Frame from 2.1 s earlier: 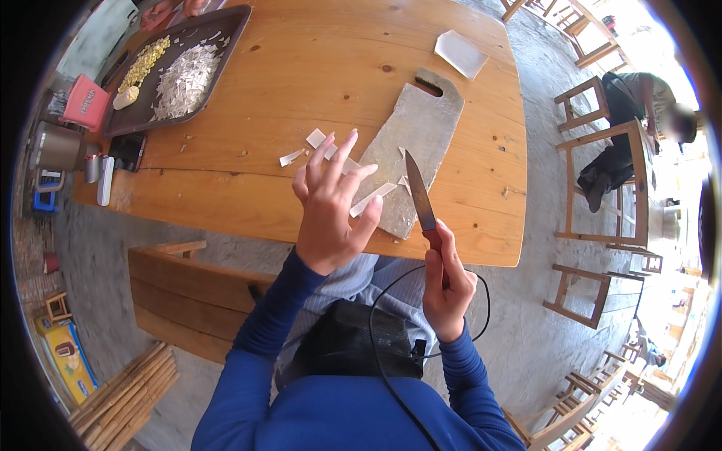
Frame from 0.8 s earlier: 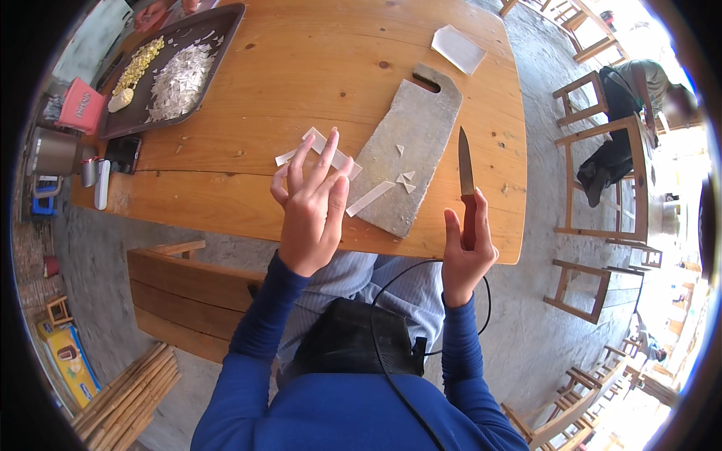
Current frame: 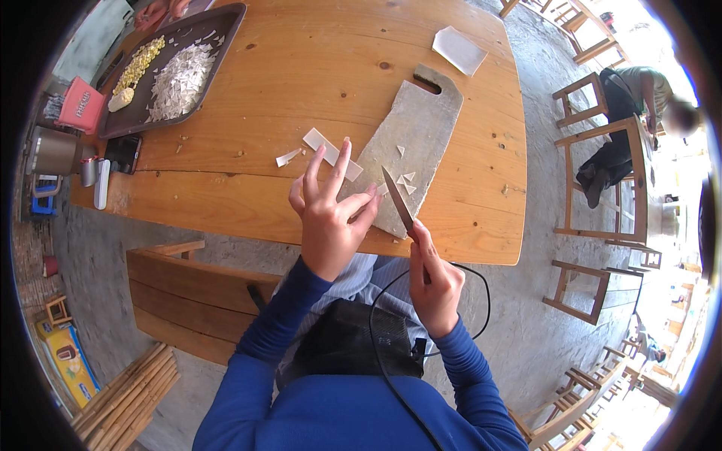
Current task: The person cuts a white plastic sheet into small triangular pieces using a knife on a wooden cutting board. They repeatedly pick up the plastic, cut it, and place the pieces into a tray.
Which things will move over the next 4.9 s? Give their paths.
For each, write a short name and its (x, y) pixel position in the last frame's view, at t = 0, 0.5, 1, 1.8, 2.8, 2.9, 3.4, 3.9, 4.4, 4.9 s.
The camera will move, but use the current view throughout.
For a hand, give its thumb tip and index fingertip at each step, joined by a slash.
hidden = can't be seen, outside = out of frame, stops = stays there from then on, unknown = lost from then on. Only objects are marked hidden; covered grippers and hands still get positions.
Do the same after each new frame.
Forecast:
red-handled knife: (410, 223) (400, 222) (393, 208) (410, 225) (415, 223) (414, 223) (412, 222) (416, 211) (407, 219) (405, 215)
narrow white plastic strip: (378, 193) (377, 195) (376, 196) (365, 191) (365, 191) (365, 191) (366, 191) (367, 193) (365, 197) (364, 198)
left hand: (375, 202)/(372, 193) (374, 207)/(374, 198) (373, 206)/(371, 198) (376, 195)/(372, 190) (375, 191)/(370, 190) (375, 191)/(370, 190) (375, 192)/(369, 189) (369, 194)/(358, 194) (374, 201)/(365, 195) (374, 203)/(367, 194)
right hand: (417, 250)/(420, 217) (405, 261)/(408, 218) (402, 258)/(400, 211) (422, 257)/(419, 225) (432, 258)/(424, 223) (431, 258)/(422, 222) (430, 260)/(419, 221) (423, 237)/(428, 208) (418, 248)/(417, 217) (419, 249)/(411, 212)

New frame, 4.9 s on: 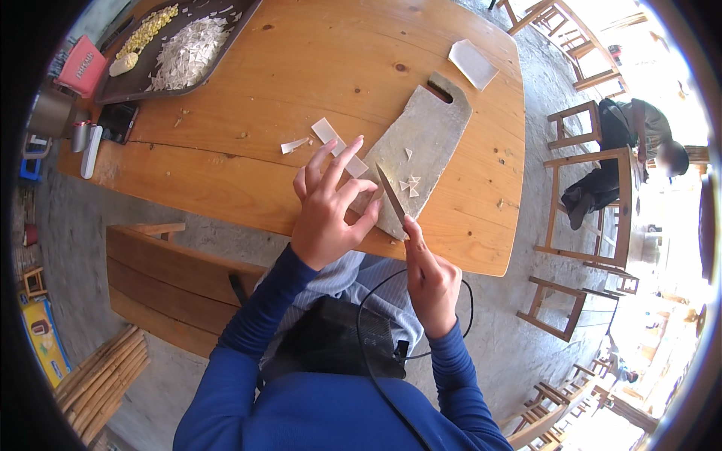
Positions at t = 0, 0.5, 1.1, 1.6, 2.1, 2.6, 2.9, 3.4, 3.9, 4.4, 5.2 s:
red-handled knife: (403, 218) (401, 217) (413, 226) (405, 233) (395, 220) (398, 228) (413, 218) (398, 232) (388, 221) (401, 232) (395, 234)
left hand: (373, 202)/(368, 193) (373, 203)/(368, 192) (374, 203)/(375, 197) (370, 201)/(365, 195) (370, 202)/(365, 195) (370, 201)/(362, 196) (370, 203)/(357, 201) (364, 206)/(356, 205) unknown
right hand: (412, 253)/(410, 216) (412, 255)/(407, 216) (420, 253)/(423, 226) (415, 263)/(414, 233) (406, 262)/(403, 222) (405, 265)/(406, 229) (413, 247)/(419, 222) (407, 264)/(407, 233) (393, 262)/(396, 219) (404, 263)/(411, 233) (405, 270)/(404, 234)

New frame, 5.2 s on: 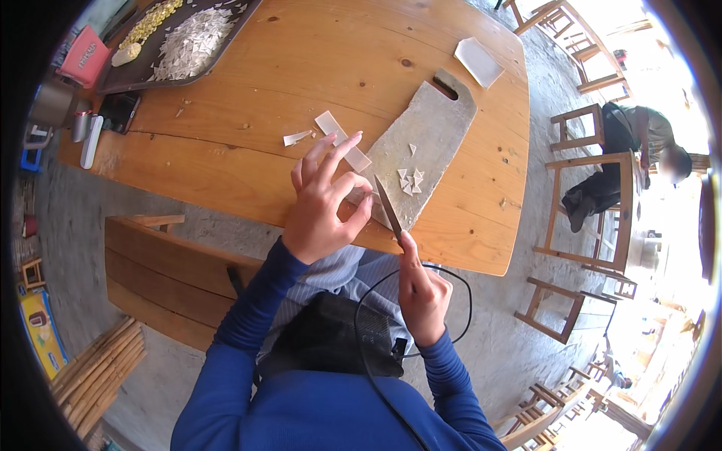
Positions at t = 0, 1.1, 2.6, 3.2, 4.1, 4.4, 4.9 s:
red-handled knife: (397, 230) (398, 226) (391, 230) (385, 222) (389, 237) (388, 234) (380, 230)
left hand: (364, 200)/(362, 195) (366, 199)/(356, 193) (365, 205)/(359, 203) (364, 203)/(360, 200) (355, 197)/(357, 191) (357, 199)/(360, 182) (357, 200)/(363, 179)
right hand: (406, 267)/(406, 230) (403, 259)/(408, 227) (396, 266)/(399, 229) (389, 263)/(394, 225) (399, 268)/(401, 236) (395, 267)/(401, 235) (382, 272)/(389, 230)

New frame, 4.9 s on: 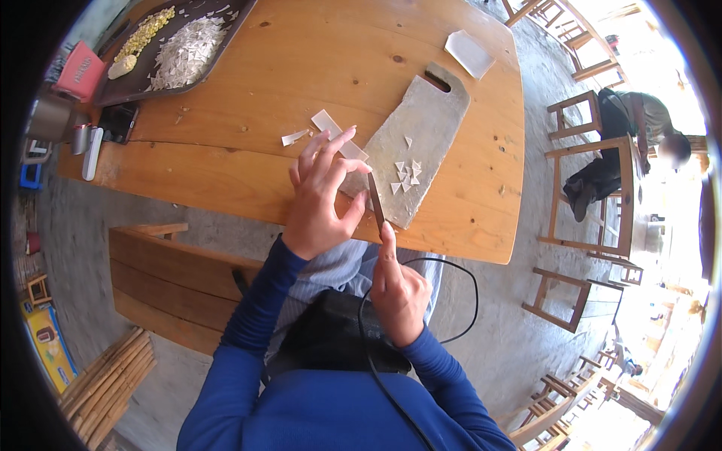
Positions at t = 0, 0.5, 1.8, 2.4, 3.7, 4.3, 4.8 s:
red-handled knife: (381, 223) (386, 215) (430, 180) (442, 184) (451, 178) stops
bunch of small white plastic triangles: (406, 176) (406, 176) (396, 178) (397, 181) (408, 185) (410, 189) (409, 193)
left hand: (357, 195)/(361, 174) (358, 190)/(361, 170) (386, 203)/(379, 158) (392, 201)/(379, 162) (400, 201)/(405, 171) (402, 197)/(401, 184) (396, 198)/(398, 191)
right hand: (385, 266)/(389, 223) (391, 239)/(397, 209) (443, 199)/(439, 177) (453, 207)/(451, 182) (459, 201)/(458, 175) stops

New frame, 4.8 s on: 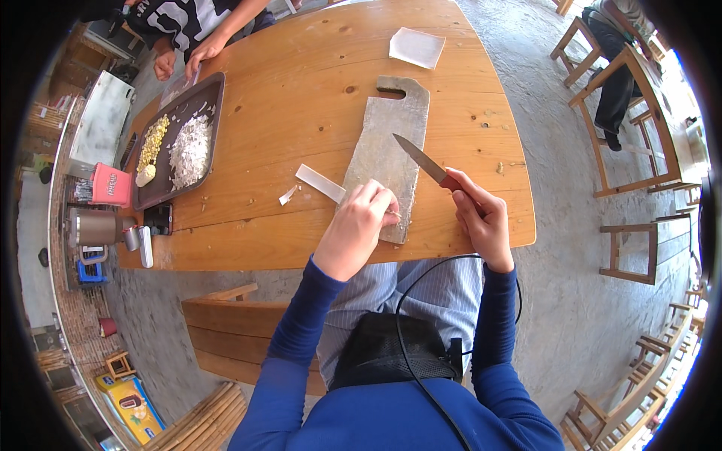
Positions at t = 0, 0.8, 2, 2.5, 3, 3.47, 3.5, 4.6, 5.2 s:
bunch of small white plastic triangles: (390, 210) (343, 184) hidden hidden hidden hidden hidden hidden hidden
pair of small white plastic triangles: hidden (374, 212) (374, 212) (381, 216) (385, 215) hidden hidden (182, 166) hidden
left hand: (392, 216)/(390, 210) (342, 187)/(337, 183) (245, 150)/(239, 147) (368, 214)/(361, 209) (385, 219)/(380, 213) (385, 220)/(382, 215) (385, 221)/(383, 216) (189, 157)/(184, 158) (310, 194)/(296, 176)

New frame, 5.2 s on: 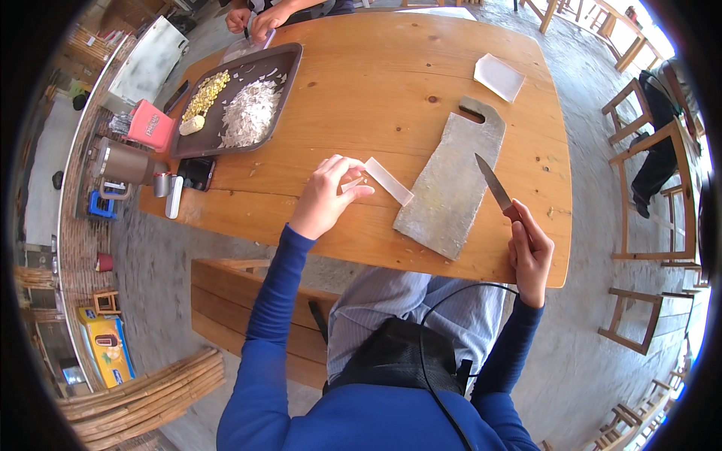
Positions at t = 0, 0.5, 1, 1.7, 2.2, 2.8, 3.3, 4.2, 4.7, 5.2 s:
red-handled knife: (507, 206) (505, 206) (503, 207) (504, 208) (492, 239) (458, 239) (457, 239) (458, 238) (455, 231) (461, 238)
wide white plastic strip: (389, 182) (389, 186) (428, 209) (438, 207) (441, 222) stops
left hand: (371, 189)/(361, 168) (375, 174)/(366, 160) (420, 174)/(413, 166) (448, 238)/(432, 177) (438, 259)/(434, 189) (450, 251)/(428, 197) (445, 238)/(427, 196) (440, 233)/(430, 202) (440, 231)/(431, 203) (439, 227)/(431, 200)
right hand: (515, 225)/(514, 203) (513, 225)/(513, 201) (510, 225)/(509, 202) (509, 229)/(512, 205) (494, 258)/(500, 235) (462, 265)/(468, 235) (461, 275)/(465, 236) (462, 277)/(467, 235) (457, 275)/(461, 232) (468, 272)/(469, 233)

